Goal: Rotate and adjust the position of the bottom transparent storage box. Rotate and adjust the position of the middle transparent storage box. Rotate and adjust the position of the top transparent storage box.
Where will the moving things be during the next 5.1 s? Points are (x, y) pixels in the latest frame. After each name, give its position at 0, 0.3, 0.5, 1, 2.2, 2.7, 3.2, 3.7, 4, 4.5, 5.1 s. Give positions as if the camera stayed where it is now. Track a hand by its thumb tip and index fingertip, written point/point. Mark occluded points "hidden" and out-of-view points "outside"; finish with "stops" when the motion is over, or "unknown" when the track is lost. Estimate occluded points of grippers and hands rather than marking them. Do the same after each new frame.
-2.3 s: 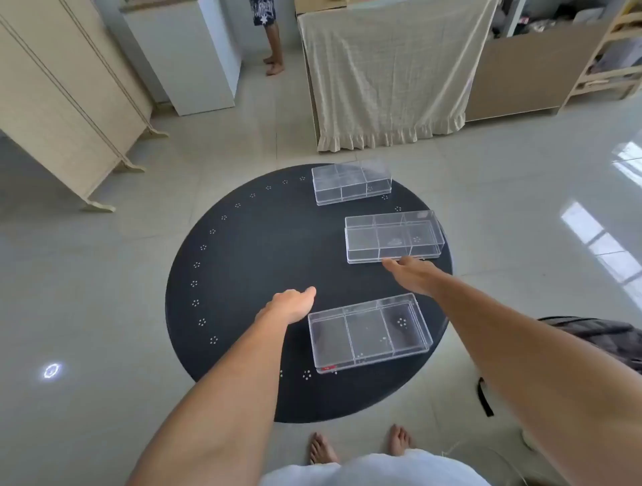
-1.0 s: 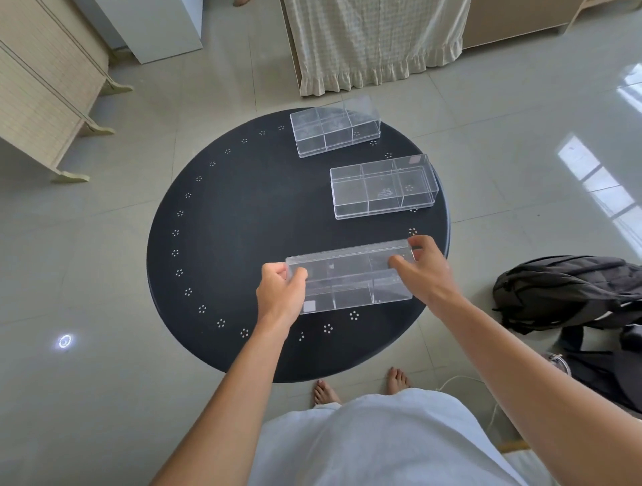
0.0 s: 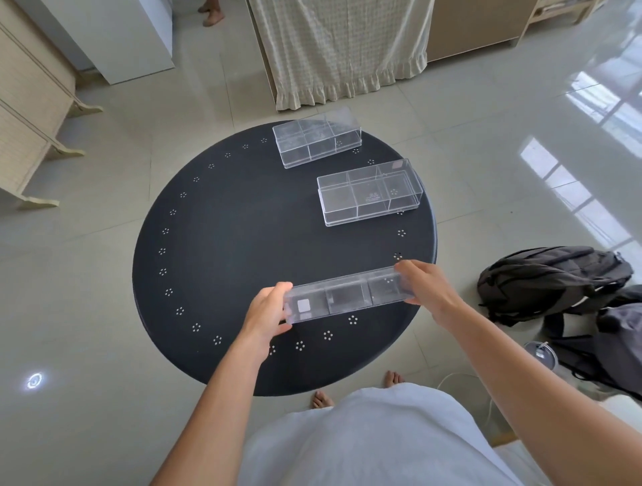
clear plastic three-compartment storage box: (347, 294) (346, 297) (345, 300) (342, 305) (339, 315) stops
clear plastic three-compartment storage box: (369, 192) (369, 192) (369, 192) (369, 192) (366, 190) (362, 181) (361, 183) (359, 191) (359, 197) stops
left hand: (288, 284)/(292, 291) (299, 305)/(290, 284) (302, 314)/(286, 282) (289, 294)/(264, 273) (315, 172)/(320, 197) (314, 187)/(314, 185) (307, 173)/(311, 183) (314, 195)/(311, 186) (317, 210)/(308, 188) (292, 175)/(286, 174) (283, 133)/(276, 145)
right hand: (396, 267)/(387, 272) (392, 286)/(387, 266) (382, 306)/(390, 268) (376, 285)/(398, 257) (402, 151)/(400, 165) (404, 165)/(408, 157) (417, 152)/(405, 165) (404, 179)/(402, 172) (398, 195)/(402, 179) (392, 140)/(398, 136) (349, 112)/(351, 121)

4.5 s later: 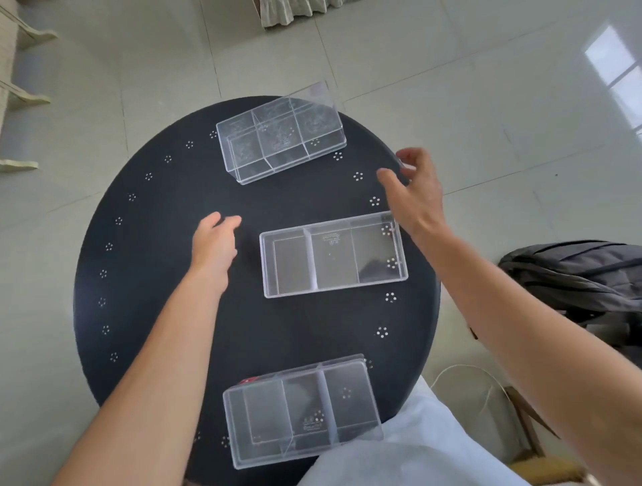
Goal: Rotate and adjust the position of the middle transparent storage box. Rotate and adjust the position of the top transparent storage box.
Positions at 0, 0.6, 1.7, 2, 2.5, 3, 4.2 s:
clear plastic three-compartment storage box: (281, 133) (281, 133) (284, 139) (289, 139) (299, 148) (303, 165) (187, 207)
left hand: (239, 219)/(234, 210) (229, 138)/(226, 148) (234, 144)/(234, 150) (223, 128)/(233, 140) (247, 150)/(236, 151) (263, 186)/(239, 162) (152, 233)/(129, 208)
right hand: (382, 169)/(395, 152) (325, 96)/(332, 106) (344, 107)/(351, 102) (343, 88)/(342, 109) (348, 125)/(352, 114) (348, 166)/(351, 129) (217, 210)/(217, 170)

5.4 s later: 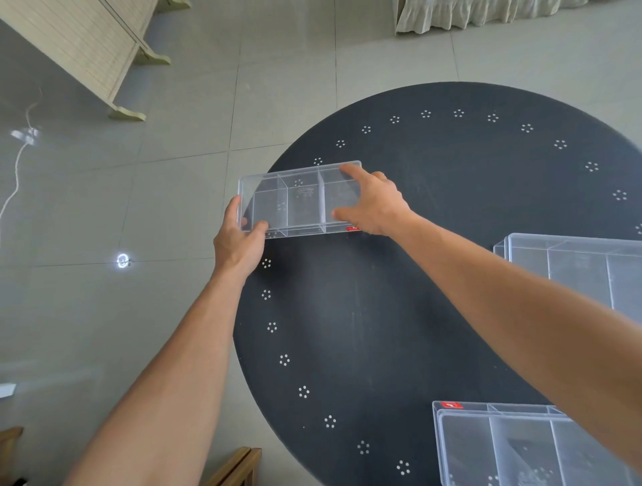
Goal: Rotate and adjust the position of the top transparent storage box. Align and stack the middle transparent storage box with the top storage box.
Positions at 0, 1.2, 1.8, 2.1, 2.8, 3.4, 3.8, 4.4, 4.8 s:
clear plastic three-compartment storage box: (577, 276) (577, 276) (572, 281) (523, 283) (364, 287) (308, 271) (304, 261) (302, 257) (299, 260)
left hand: (262, 222)/(236, 194) (497, 216)/(473, 181) (519, 256)/(523, 229) (470, 260)/(470, 232) (303, 281)/(294, 254) (249, 261)/(224, 241) (244, 251)/(233, 231) (241, 248)/(233, 230) (285, 264)/(260, 234)
right hand: (337, 207)/(342, 163) (557, 243)/(580, 184) (634, 280)/outside (575, 281)/(594, 246) (388, 281)/(415, 232) (360, 252)/(386, 221) (354, 241)/(353, 227) (346, 239)/(352, 224) (391, 268)/(417, 236)

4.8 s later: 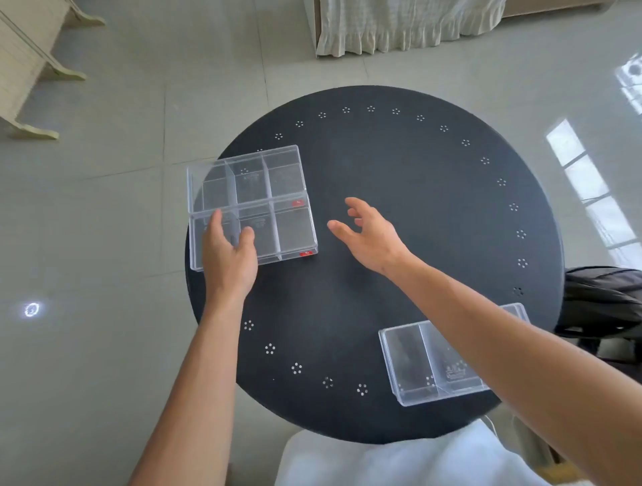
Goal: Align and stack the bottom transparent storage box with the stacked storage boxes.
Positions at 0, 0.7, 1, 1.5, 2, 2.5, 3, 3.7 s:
clear plastic three-compartment storage box: (451, 356) (448, 352) (446, 355) (403, 346) (298, 325) (267, 295) (265, 289) (264, 289)
left hand: (242, 225)/(216, 206) (402, 332)/(395, 306) (399, 338)/(388, 325) (341, 349)/(340, 332) (235, 335)/(237, 314) (204, 302)/(202, 281) (202, 291)/(195, 269) (200, 287)/(193, 268)
right hand: (331, 218)/(349, 196) (501, 327)/(500, 297) (513, 343)/(511, 305) (469, 324)/(465, 296) (358, 311)/(345, 291) (317, 281)/(305, 258) (315, 274)/(297, 253) (309, 271)/(301, 248)

